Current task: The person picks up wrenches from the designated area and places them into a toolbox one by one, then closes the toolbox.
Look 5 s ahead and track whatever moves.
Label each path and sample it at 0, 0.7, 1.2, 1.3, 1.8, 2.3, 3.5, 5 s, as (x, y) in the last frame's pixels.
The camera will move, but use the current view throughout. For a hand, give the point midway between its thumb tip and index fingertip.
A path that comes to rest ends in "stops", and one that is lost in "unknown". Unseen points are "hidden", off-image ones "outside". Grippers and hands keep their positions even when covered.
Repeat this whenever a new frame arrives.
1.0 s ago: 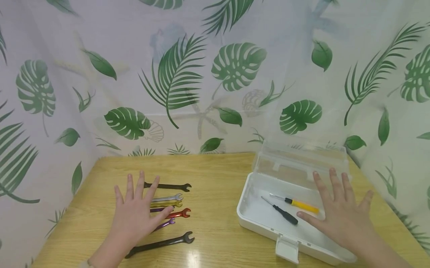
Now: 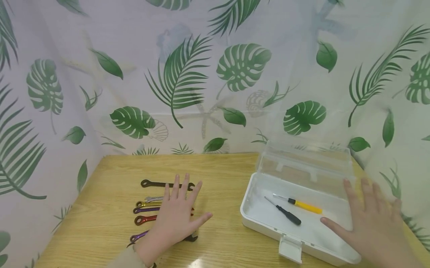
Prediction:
white toolbox with clear lid: (300, 203) (300, 203) (300, 203) (300, 203) (299, 203) (297, 202) (269, 197) (252, 196)
left hand: (214, 191) (248, 193) (258, 191) (259, 191) (260, 190) (258, 192) (235, 204) (219, 208)
right hand: (330, 192) (343, 201) (341, 210) (340, 211) (337, 215) (334, 216) (308, 204) (291, 201)

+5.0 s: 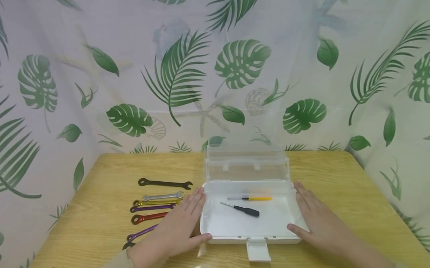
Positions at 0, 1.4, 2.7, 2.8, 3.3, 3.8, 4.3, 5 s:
left hand: (217, 208) (189, 176) (179, 170) (179, 171) (181, 175) (180, 179) stops

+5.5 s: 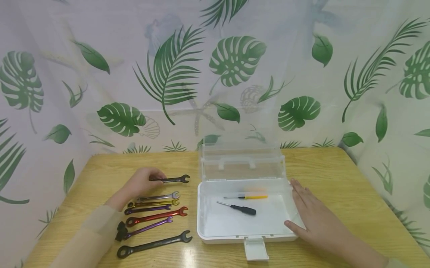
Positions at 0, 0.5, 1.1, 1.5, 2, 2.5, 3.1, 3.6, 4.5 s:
black combination wrench: (163, 179) (160, 176) (166, 170) (184, 170) (205, 172) (220, 176) (236, 180) (243, 183) (241, 187)
left hand: (175, 177) (171, 173) (176, 169) (192, 169) (210, 170) (225, 174) (241, 176) (247, 179) (244, 181)

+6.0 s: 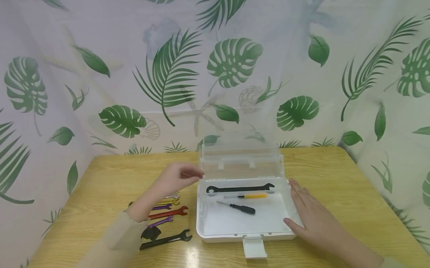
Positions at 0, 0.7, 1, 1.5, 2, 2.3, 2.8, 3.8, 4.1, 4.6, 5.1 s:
silver combination wrench: (169, 196) (169, 196) (169, 196) (169, 196) (169, 196) (169, 196) (163, 197) (161, 196) (162, 195) (160, 193) (161, 189)
left hand: (209, 173) (181, 171) (176, 177) (171, 182) (172, 186) (172, 187) (173, 190) (174, 192) (173, 190) (172, 189) (173, 184)

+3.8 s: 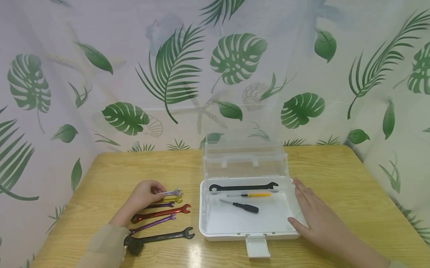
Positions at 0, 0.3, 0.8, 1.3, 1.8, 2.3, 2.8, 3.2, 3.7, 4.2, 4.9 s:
silver combination wrench: (163, 194) (164, 193) (162, 191) (163, 186) (163, 177) (168, 166) (190, 169) (207, 171) (222, 173) (237, 176) (239, 181)
left hand: (176, 190) (176, 188) (175, 186) (176, 182) (174, 173) (179, 164) (199, 167) (214, 168) (228, 170) (241, 173) (245, 176)

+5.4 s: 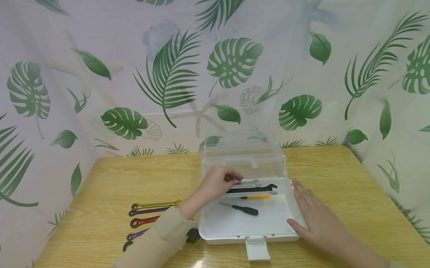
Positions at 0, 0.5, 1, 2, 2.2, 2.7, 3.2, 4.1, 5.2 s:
left hand: (244, 176) (243, 176) (235, 175) (216, 174) (211, 174) (198, 178) (186, 183) (174, 189) (175, 197)

